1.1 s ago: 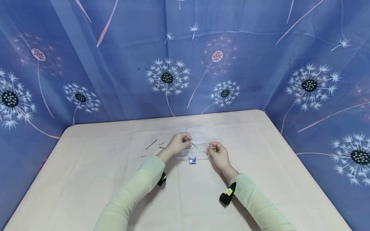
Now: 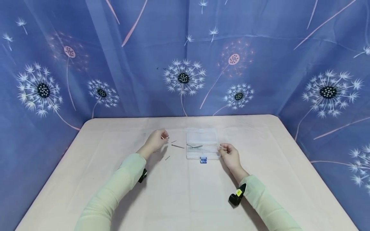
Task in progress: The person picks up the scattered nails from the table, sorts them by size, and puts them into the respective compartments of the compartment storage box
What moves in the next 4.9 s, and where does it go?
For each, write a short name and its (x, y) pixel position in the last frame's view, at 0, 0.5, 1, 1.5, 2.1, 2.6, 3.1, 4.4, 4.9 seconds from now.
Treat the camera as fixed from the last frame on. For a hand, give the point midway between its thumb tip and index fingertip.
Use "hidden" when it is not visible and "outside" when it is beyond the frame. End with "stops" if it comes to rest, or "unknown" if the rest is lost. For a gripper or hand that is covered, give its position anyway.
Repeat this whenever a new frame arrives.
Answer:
long nail: (165, 141) (165, 141) (166, 140) (163, 135) (170, 129) (182, 135) (188, 136) (202, 140) (203, 139)
left hand: (170, 138) (162, 143) (164, 144) (163, 141) (169, 133) (181, 138) (186, 140) (199, 141) (201, 144)

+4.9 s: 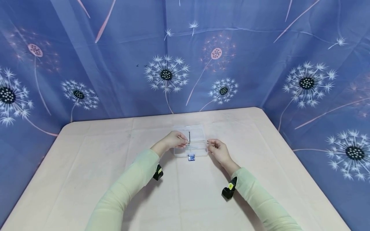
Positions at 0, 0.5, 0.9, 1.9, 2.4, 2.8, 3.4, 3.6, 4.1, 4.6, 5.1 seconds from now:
long nail: (162, 147) (162, 147) (162, 147) (162, 147) (162, 147) (162, 147) (163, 144) (163, 142) (176, 138) (189, 143) (191, 145)
left hand: (189, 141) (190, 136) (191, 139) (189, 138) (169, 141) (164, 146) (162, 144) (163, 142) (173, 136) (187, 140) (190, 138)

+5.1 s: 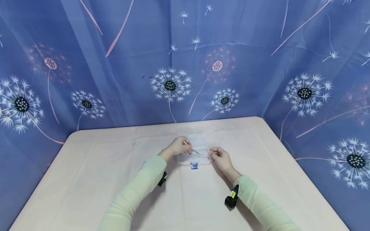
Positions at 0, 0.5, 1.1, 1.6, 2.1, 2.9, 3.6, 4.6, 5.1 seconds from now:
short nail: (158, 166) (158, 166) (158, 166) hidden hidden (159, 167) (172, 158) (185, 154) hidden
left hand: (192, 147) (181, 144) (168, 156) (162, 168) (160, 167) (157, 169) (171, 160) (186, 155) (181, 153)

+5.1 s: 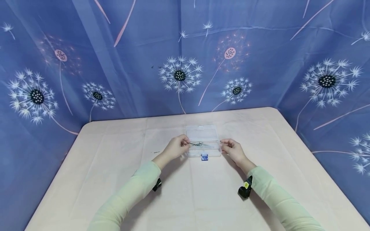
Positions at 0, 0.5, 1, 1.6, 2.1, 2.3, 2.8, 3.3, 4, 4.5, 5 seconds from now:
short nail: hidden hidden hidden hidden (167, 158) (169, 156) (180, 151) (187, 148) (194, 149) hidden hidden
left hand: (191, 145) (177, 149) (171, 158) (168, 161) (169, 157) (170, 155) (181, 151) (187, 149) (194, 150) (194, 147) (179, 145)

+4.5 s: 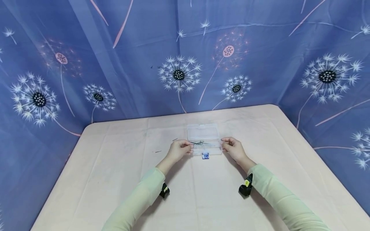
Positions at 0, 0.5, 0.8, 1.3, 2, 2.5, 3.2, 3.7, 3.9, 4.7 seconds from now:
short nail: (158, 151) hidden hidden hidden hidden hidden hidden (162, 151) (165, 152) (175, 147)
left hand: (194, 146) (180, 144) (170, 147) (164, 148) (163, 149) (161, 151) (161, 153) (162, 151) (165, 149) (176, 146)

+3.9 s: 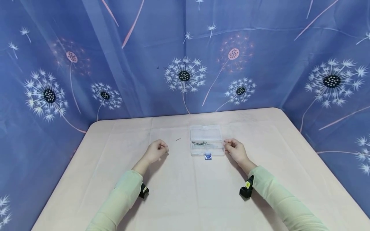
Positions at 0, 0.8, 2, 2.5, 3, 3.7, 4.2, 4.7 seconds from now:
short nail: (168, 151) (178, 146) (195, 147) (197, 146) (200, 143) (203, 142) hidden hidden
left hand: (169, 149) (179, 146) (197, 149) (198, 148) (201, 145) (203, 144) (196, 137) (185, 136)

